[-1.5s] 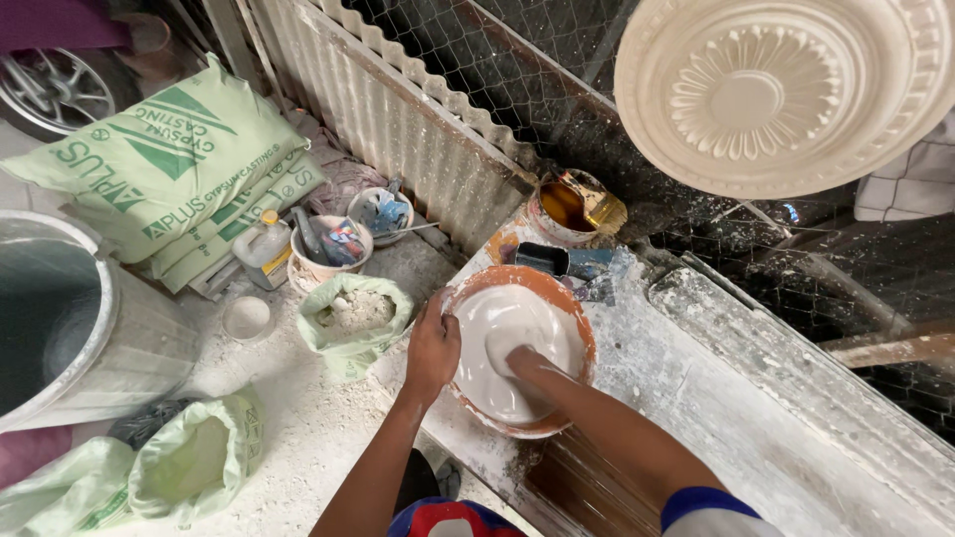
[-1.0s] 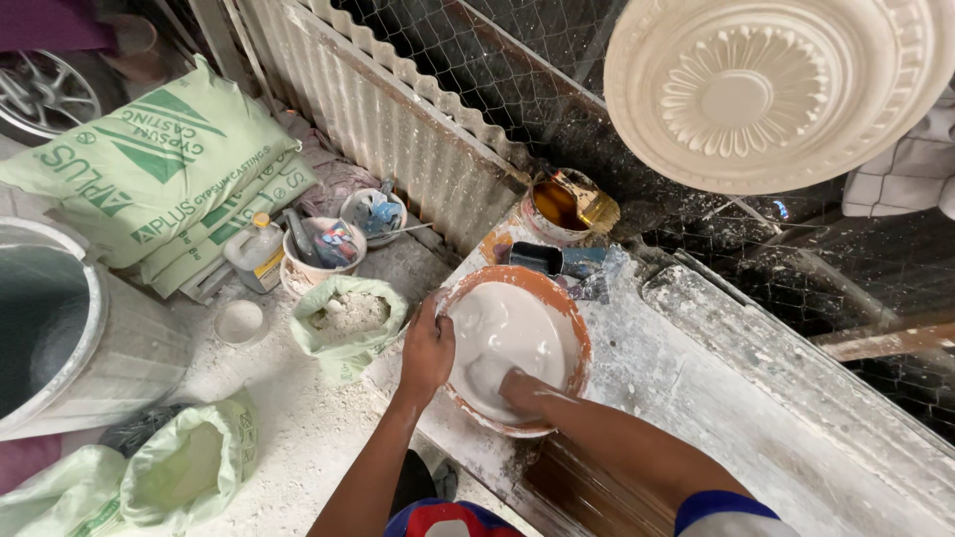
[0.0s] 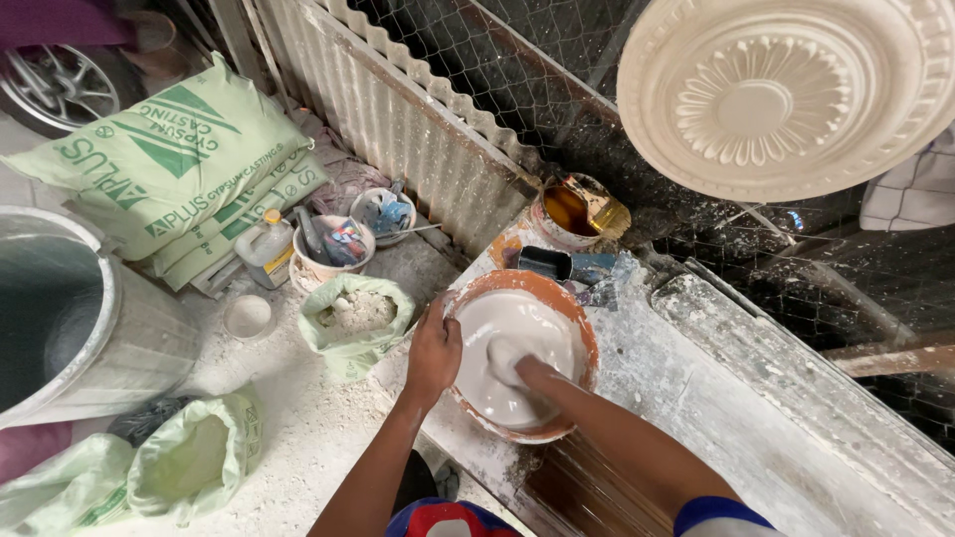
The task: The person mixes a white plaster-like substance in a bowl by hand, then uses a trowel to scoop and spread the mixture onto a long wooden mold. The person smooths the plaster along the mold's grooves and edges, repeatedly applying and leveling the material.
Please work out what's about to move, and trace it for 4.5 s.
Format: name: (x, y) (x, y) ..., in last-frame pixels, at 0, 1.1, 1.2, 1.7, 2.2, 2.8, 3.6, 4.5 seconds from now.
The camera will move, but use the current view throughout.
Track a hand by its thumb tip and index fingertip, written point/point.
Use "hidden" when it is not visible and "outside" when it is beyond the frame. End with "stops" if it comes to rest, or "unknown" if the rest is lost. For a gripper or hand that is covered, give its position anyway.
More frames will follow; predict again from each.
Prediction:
right hand: (499, 364)/(498, 349) (524, 400)/(536, 404) (524, 394)/(531, 396) (492, 382)/(490, 382) (498, 369)/(498, 365) (503, 394)/(505, 387) (479, 391)/(481, 379) (482, 377)/(481, 372)

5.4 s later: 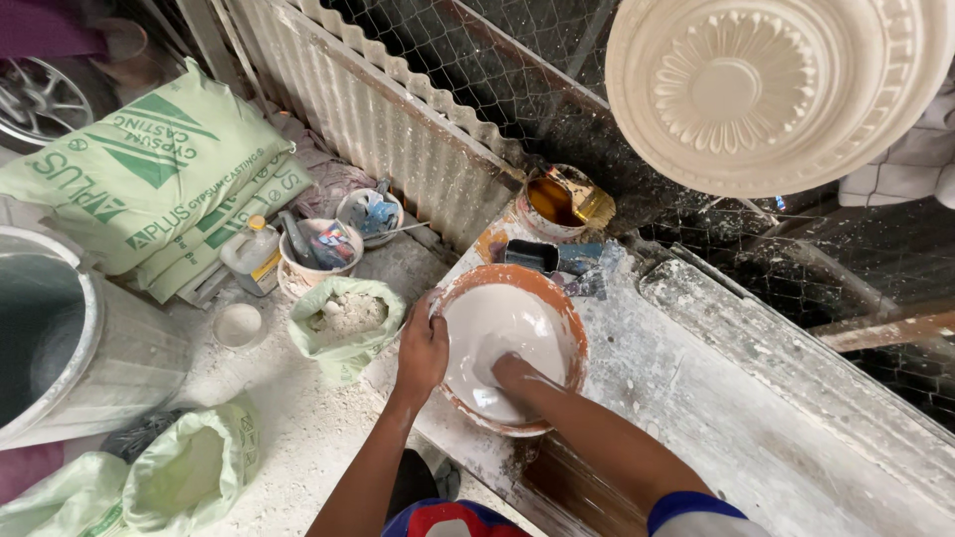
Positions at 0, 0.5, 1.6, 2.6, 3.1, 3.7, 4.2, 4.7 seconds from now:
right hand: (483, 371)/(482, 360) (477, 392)/(474, 384) (485, 392)/(495, 399) (487, 389)/(493, 388) (472, 371)/(477, 372) (494, 386)/(501, 389) (488, 402)/(497, 407) (524, 400)/(538, 406)

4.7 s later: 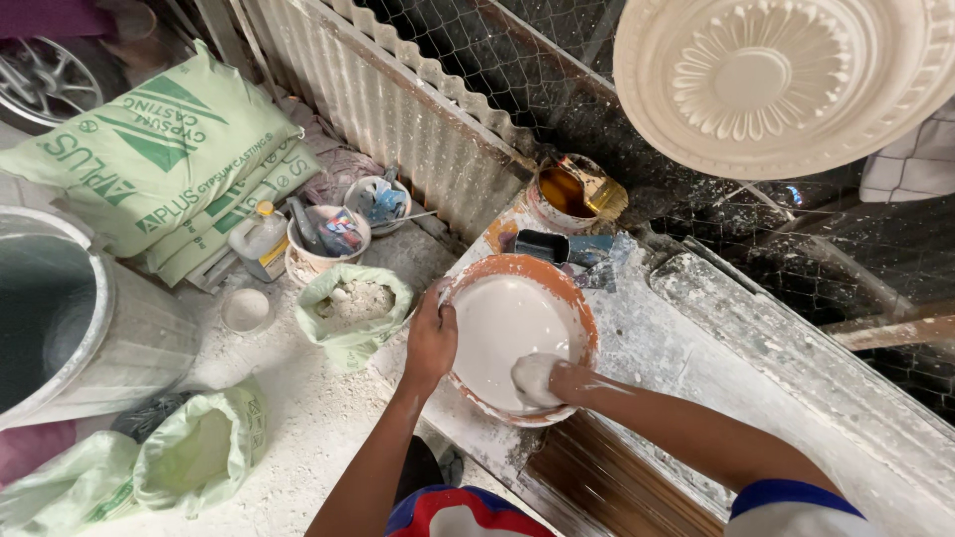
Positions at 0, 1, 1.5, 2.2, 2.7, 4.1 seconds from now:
orange plastic mixing bowl: (519, 340) (526, 345) (520, 347) (509, 339) (508, 328) (503, 321)
small black scoop: (540, 246) (540, 246) (540, 246) (540, 246) (540, 246) (499, 233)
left hand: (444, 304)/(446, 278) (455, 307)/(456, 278) (452, 311)/(456, 279) (450, 307)/(451, 279) (448, 301)/(448, 272) (495, 205)/(499, 198)
right hand: (532, 387)/(546, 394) (485, 379)/(495, 380) (481, 345)/(486, 341) (470, 353)/(467, 340) (486, 365)/(489, 353) (546, 305)/(538, 320)

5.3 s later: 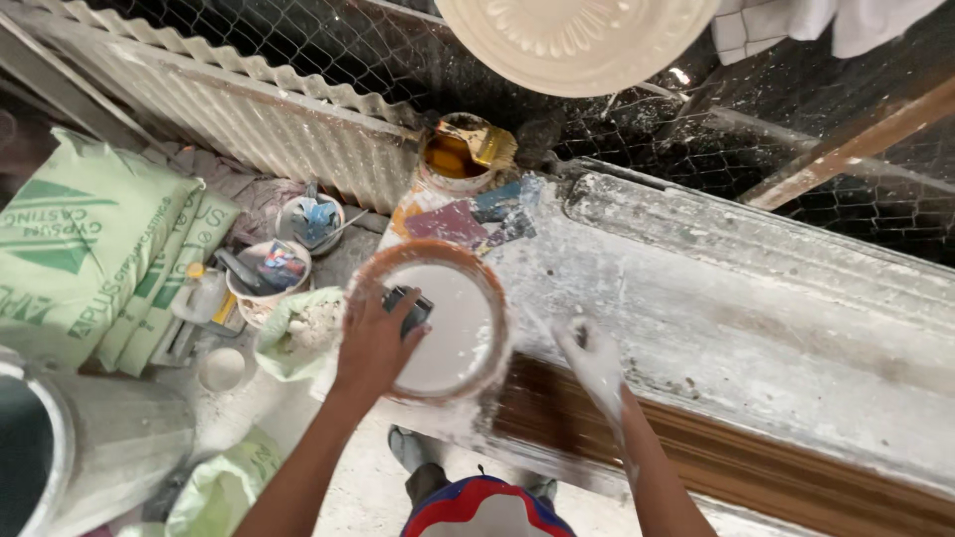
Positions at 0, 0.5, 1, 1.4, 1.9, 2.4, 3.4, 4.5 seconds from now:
orange plastic mixing bowl: (428, 321) (404, 299) stops
small black scoop: (407, 307) (422, 305) (409, 302) (485, 316) (581, 393) (533, 400) (528, 409) (904, 490)
left hand: (428, 329)/(416, 287) (418, 310)/(409, 297) (370, 302)/(374, 283) (433, 302)/(449, 288) (524, 377)/(535, 355) (481, 395)/(490, 373) (487, 407)/(488, 376) (825, 463)/(819, 429)
right hand: (556, 327)/(562, 338) (696, 444)/(701, 452) (742, 458)/(750, 473) (738, 515)/(745, 528) (738, 528)/outside (725, 523)/(735, 535) outside outside

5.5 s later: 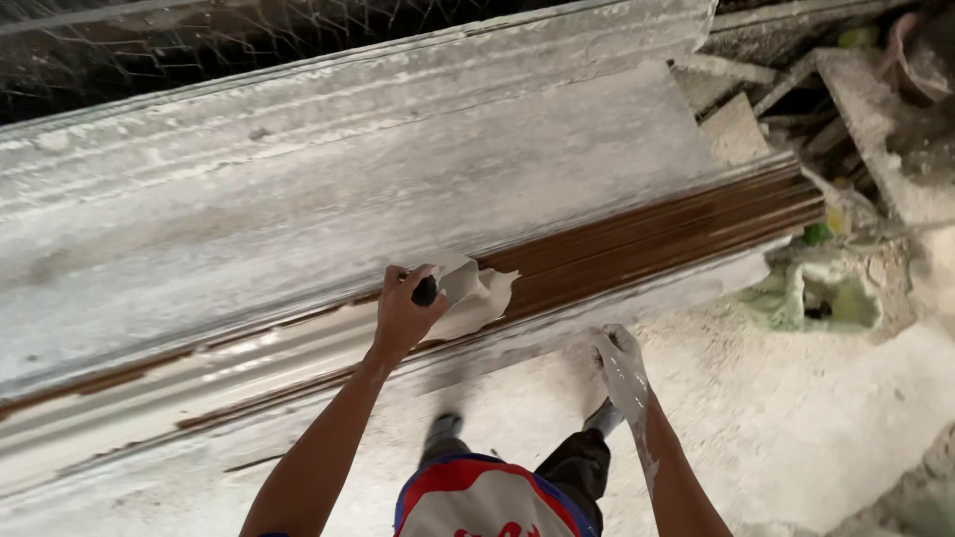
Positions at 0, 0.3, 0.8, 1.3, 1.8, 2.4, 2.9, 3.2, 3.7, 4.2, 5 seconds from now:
small black scoop: (451, 280) (532, 245) (692, 194) (762, 171) (514, 252) (392, 291) (196, 365) outside outside outside outside
left hand: (443, 296)/(430, 267) (528, 257)/(515, 227) (706, 217)/(688, 188) (780, 187)/(757, 158) (566, 262)/(523, 245) (422, 301)/(393, 286) (240, 373)/(204, 355) outside outside outside outside
right hand: (593, 332)/(601, 339) (684, 279)/(693, 286) (804, 184)/(793, 199) (756, 182)/(739, 189) (775, 172)/(764, 177) (529, 226)/(515, 230) (392, 249)/(385, 254) (252, 295)/(246, 299) (107, 345)/(105, 354) outside outside

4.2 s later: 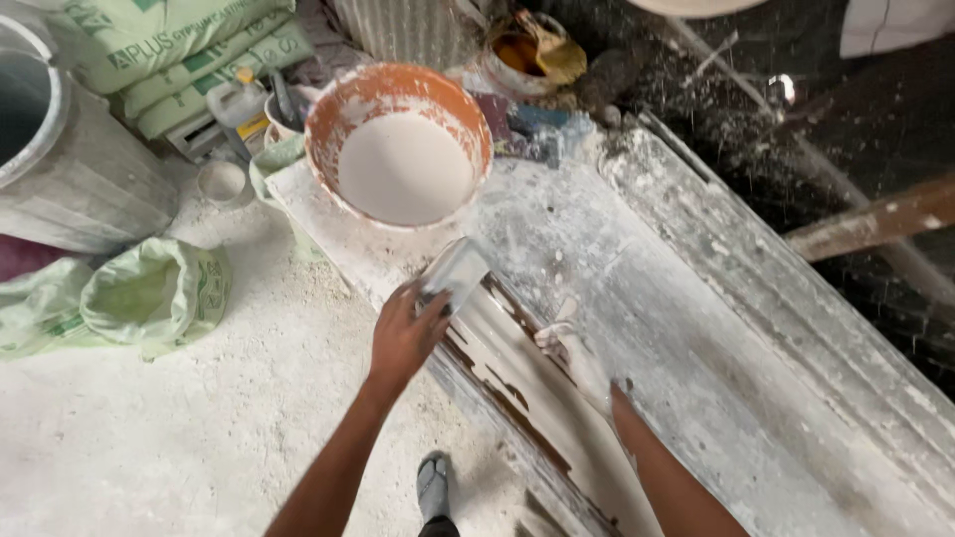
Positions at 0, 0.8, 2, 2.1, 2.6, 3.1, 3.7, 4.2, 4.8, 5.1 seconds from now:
small black scoop: (452, 277) (303, 267) hidden hidden hidden hidden hidden hidden hidden hidden
left hand: (444, 321)/(442, 291) (437, 329)/(397, 308) outside outside outside outside outside outside outside outside
right hand: (560, 327)/(538, 329) (435, 305)/(425, 279) outside outside outside outside outside outside outside outside

